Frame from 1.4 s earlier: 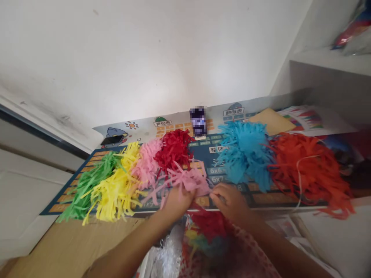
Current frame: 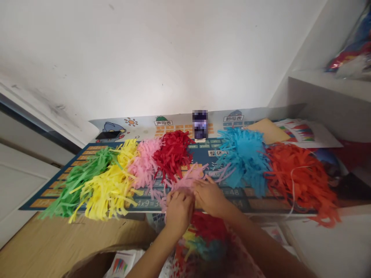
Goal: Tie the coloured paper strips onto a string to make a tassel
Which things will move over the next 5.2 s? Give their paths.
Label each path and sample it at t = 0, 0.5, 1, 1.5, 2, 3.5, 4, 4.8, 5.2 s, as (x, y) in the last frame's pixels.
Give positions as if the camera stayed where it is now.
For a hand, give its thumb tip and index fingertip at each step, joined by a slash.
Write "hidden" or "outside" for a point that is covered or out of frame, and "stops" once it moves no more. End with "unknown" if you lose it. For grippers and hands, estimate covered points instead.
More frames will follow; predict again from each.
pink fringed paper sheet: (190, 183) (199, 183) (197, 171) (210, 188) (210, 188) (211, 185) (211, 185) (205, 182) (207, 182)
left hand: (191, 199)/(194, 200) (195, 197)/(199, 198) (170, 182)/(179, 175) (201, 200)/(208, 193) (200, 200)/(206, 193) (202, 185)/(205, 182) (204, 195)/(200, 191) (195, 185)/(196, 186) (198, 186)/(197, 184)
right hand: (194, 192)/(189, 185) (210, 198)/(203, 194) (219, 175)/(213, 175) (227, 189)/(221, 188) (217, 200)/(214, 201) (221, 178)/(223, 175) (222, 188)/(222, 191) (218, 182)/(217, 183) (217, 180)/(218, 184)

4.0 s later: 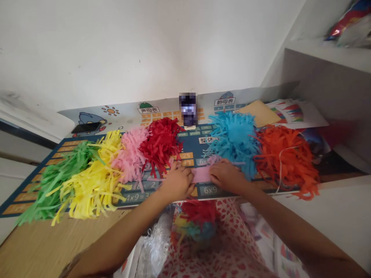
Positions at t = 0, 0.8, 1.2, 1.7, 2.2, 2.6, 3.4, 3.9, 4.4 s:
left hand: (195, 185)/(191, 181) (186, 176)/(186, 176) (188, 176)/(188, 174) (188, 171)/(185, 176) (190, 170)/(190, 169) (196, 176)/(192, 176) (187, 172)/(187, 173) (185, 170)/(183, 171) (192, 174)/(192, 174)
right hand: (212, 176)/(213, 179) (208, 171)/(208, 172) (207, 169)/(209, 172) (207, 168)/(212, 171) (207, 166)/(208, 165) (207, 169)/(206, 173) (208, 168)/(209, 169) (208, 166)/(211, 168) (204, 168)/(207, 171)

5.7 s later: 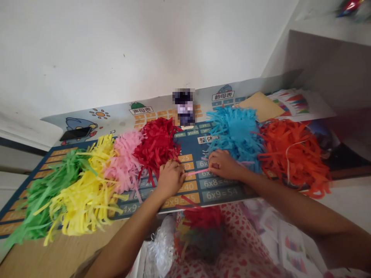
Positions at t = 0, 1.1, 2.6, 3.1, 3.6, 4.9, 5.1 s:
pink fringed paper sheet: (197, 171) (198, 171) (194, 227) (177, 209) (174, 213) (192, 215) (193, 215)
left hand: (185, 174)/(183, 174) (196, 173)/(194, 176) (187, 209)/(191, 203) (158, 193)/(161, 194) (162, 192)/(163, 191) (191, 190)/(194, 190) (192, 190)/(195, 190)
right hand: (209, 168)/(211, 169) (203, 171)/(205, 171) (188, 206)/(187, 208) (197, 150)/(193, 152) (218, 135)/(217, 137) (197, 183)/(192, 185) (198, 186)/(194, 188)

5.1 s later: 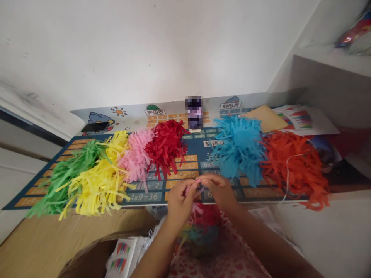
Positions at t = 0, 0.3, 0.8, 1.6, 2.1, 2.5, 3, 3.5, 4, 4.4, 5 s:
pink fringed paper sheet: (195, 204) (195, 199) (195, 201) (196, 198) (196, 195) (194, 199) (196, 199) (197, 207) (197, 208) (202, 204) (210, 208)
left hand: (196, 183)/(199, 184) (197, 185)/(201, 185) (199, 188)/(203, 188) (200, 185)/(201, 188) (200, 188)/(200, 186) (199, 187)/(201, 191) (207, 196)/(205, 193) (198, 187)/(197, 191) (201, 188)/(204, 188) (205, 188)/(209, 187) (210, 192)/(215, 189)
right hand: (202, 180)/(197, 182) (204, 182)/(200, 183) (204, 185)/(201, 186) (205, 186)/(203, 187) (205, 185)/(204, 188) (204, 187)/(202, 188) (203, 191)/(205, 194) (203, 188)/(200, 187) (205, 187)/(203, 189) (209, 184)/(207, 186) (321, 124)/(320, 130)

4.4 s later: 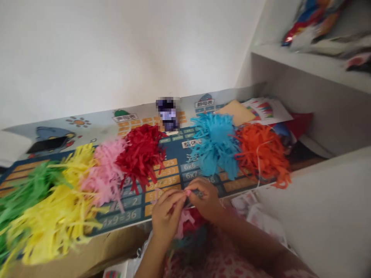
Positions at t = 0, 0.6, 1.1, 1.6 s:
pink fringed paper sheet: (183, 215) (192, 217) (186, 217) (185, 237)
white string: (258, 158) (258, 158) (260, 150) (173, 207)
left hand: (184, 196)/(189, 195) (191, 199)/(195, 194) (183, 199)/(186, 196) (192, 213)/(196, 216)
right hand: (189, 190)/(187, 194) (280, 115)/(280, 120) (284, 115)/(279, 117) (187, 194)/(188, 200)

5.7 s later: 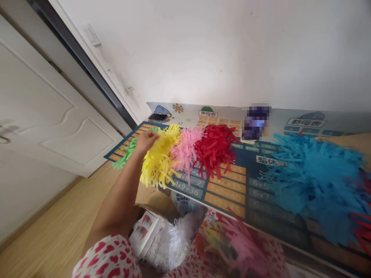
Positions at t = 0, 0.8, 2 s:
yellow fringed paper sheet: (161, 141) (218, 140) (250, 187)
left hand: (158, 136)/(157, 137) (217, 147)/(215, 151) (245, 208)/(246, 197)

